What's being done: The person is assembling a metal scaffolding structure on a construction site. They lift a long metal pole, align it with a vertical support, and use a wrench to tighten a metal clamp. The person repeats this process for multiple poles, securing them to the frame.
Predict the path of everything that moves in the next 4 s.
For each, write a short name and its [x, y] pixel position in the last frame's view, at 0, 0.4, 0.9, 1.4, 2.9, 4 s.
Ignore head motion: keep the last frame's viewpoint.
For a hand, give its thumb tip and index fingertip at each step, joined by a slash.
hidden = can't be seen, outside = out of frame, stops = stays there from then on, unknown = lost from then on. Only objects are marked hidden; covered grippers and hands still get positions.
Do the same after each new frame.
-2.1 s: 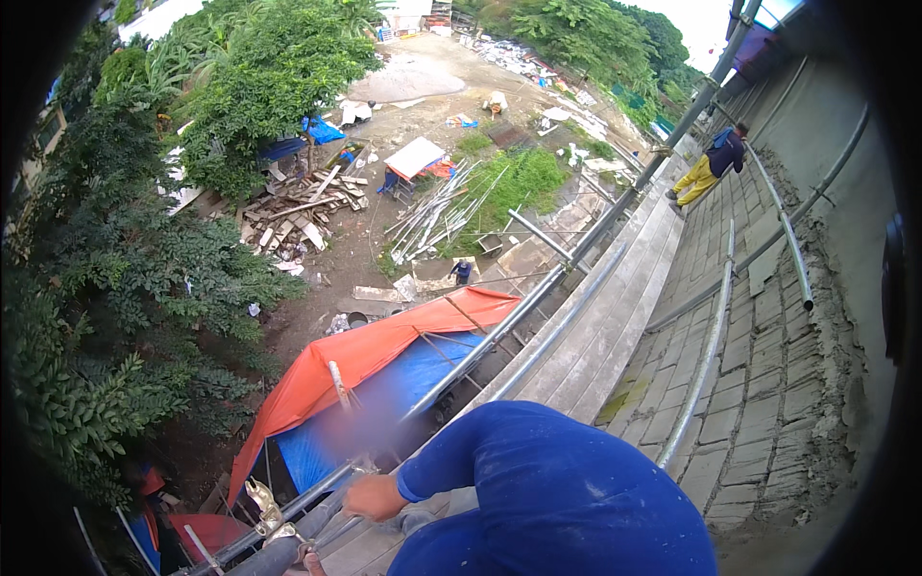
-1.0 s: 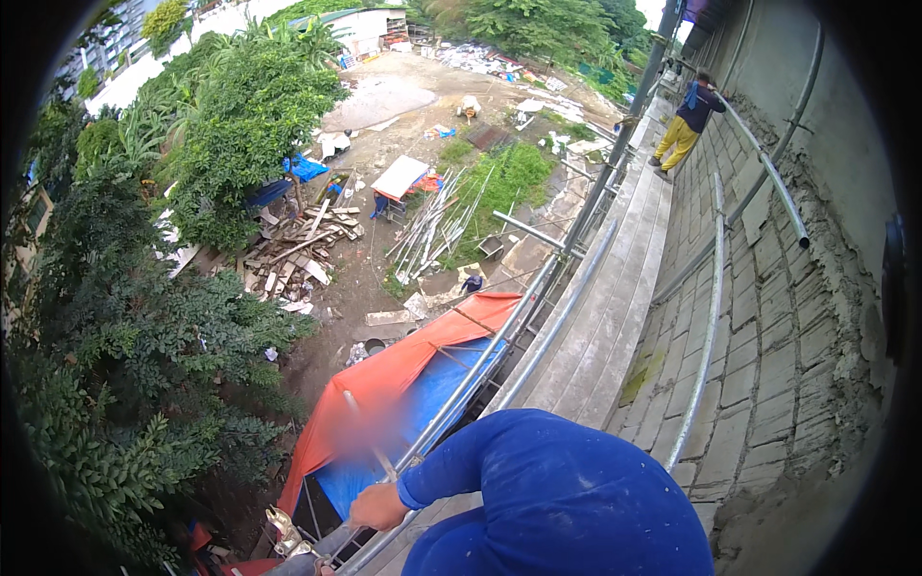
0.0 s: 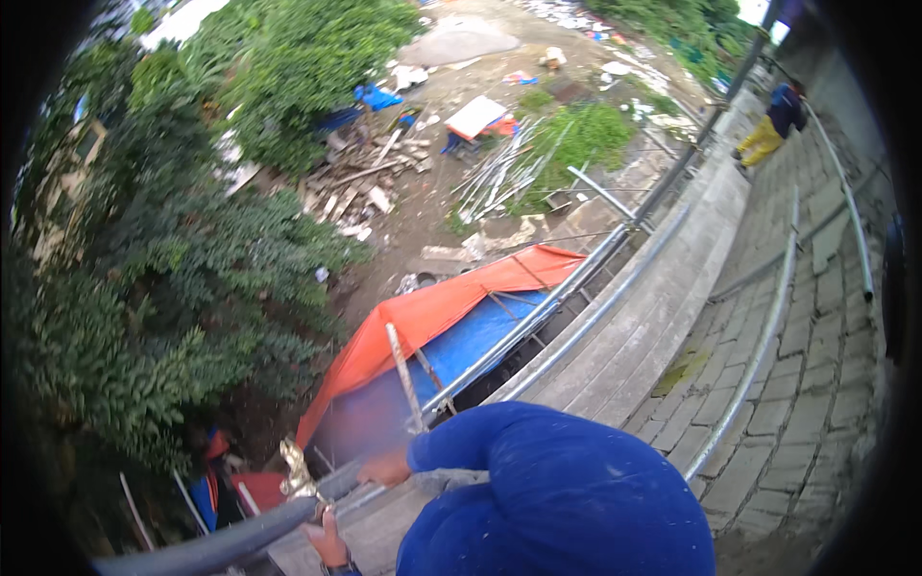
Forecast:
small metal wrench: hidden [369, 457] [382, 481] [391, 468] [414, 464] [516, 402]
left hand: [327, 512]/[304, 501] [335, 511]/[302, 494] [343, 498]/[304, 488] [328, 490]/[299, 480] [332, 489]/[303, 483] [318, 480]/[295, 487]
right hand: [380, 481]/[371, 482] [398, 473]/[388, 471] [394, 475]/[393, 476] [404, 467]/[411, 462] [442, 465]/[440, 466] [536, 406]/[537, 404]

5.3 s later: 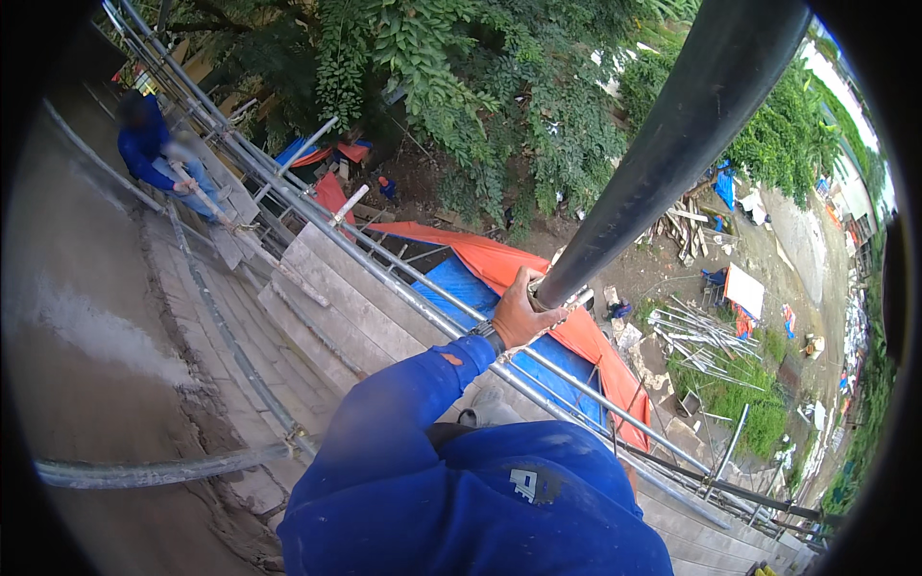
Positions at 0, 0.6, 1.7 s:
left hand: [565, 313]/[540, 277] [561, 307]/[539, 277] [507, 261]/[486, 226]
right hand: [609, 467]/[607, 471] [617, 463]/[613, 461] [622, 487]/[620, 486]

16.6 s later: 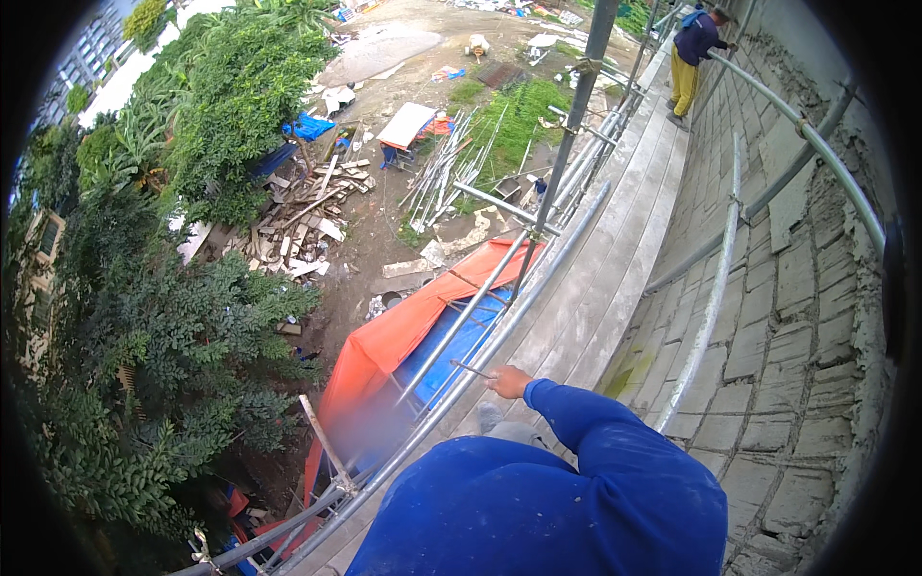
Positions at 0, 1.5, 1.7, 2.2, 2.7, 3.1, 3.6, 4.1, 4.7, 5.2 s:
small metal wrench: [471, 370] [675, 348] [677, 346] [677, 347] [676, 318] [687, 251] [639, 194] [615, 111] [602, 117] [624, 167]
right hand: [485, 384]/[491, 384] [670, 362]/[665, 367] [671, 362]/[664, 369] [672, 364]/[666, 372] [675, 327]/[672, 339] [687, 259]/[685, 268] [654, 201]/[656, 205] [615, 115]/[621, 124] [603, 122]/[609, 131] [632, 167]/[641, 177]

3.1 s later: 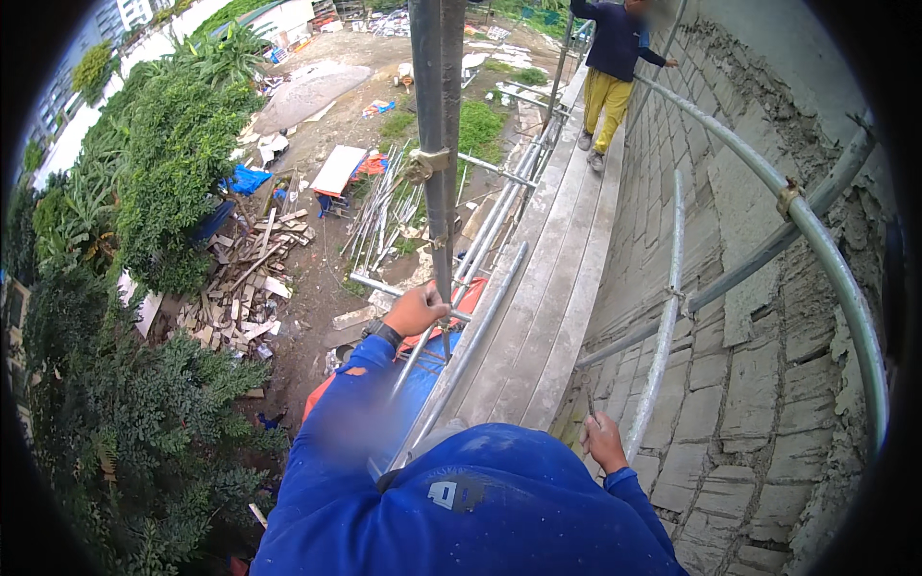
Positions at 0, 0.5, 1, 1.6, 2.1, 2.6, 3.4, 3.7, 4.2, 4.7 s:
small metal wrench: [591, 408] [537, 315] [500, 200] [479, 218] [516, 278] [477, 249] [456, 282] [444, 281] [433, 284] [445, 287]
left hand: [445, 310]/[432, 311] [396, 391]/[392, 396] [449, 397]/[445, 403] [426, 426]/[424, 430] [431, 416]/[429, 418] [395, 228]/[388, 230] [457, 74]/[440, 65] [460, 75]/[441, 63] [457, 72]/[443, 63] [448, 83]/[426, 70]
right hand: [588, 421]/[586, 430] [557, 323]/[561, 326] [500, 207]/[510, 218] [479, 225]/[489, 237] [527, 279]/[541, 287] [487, 255]/[492, 261] [454, 283]/[446, 290] [437, 283]/[432, 286] [424, 292]/[428, 283] [439, 296]/[438, 297]

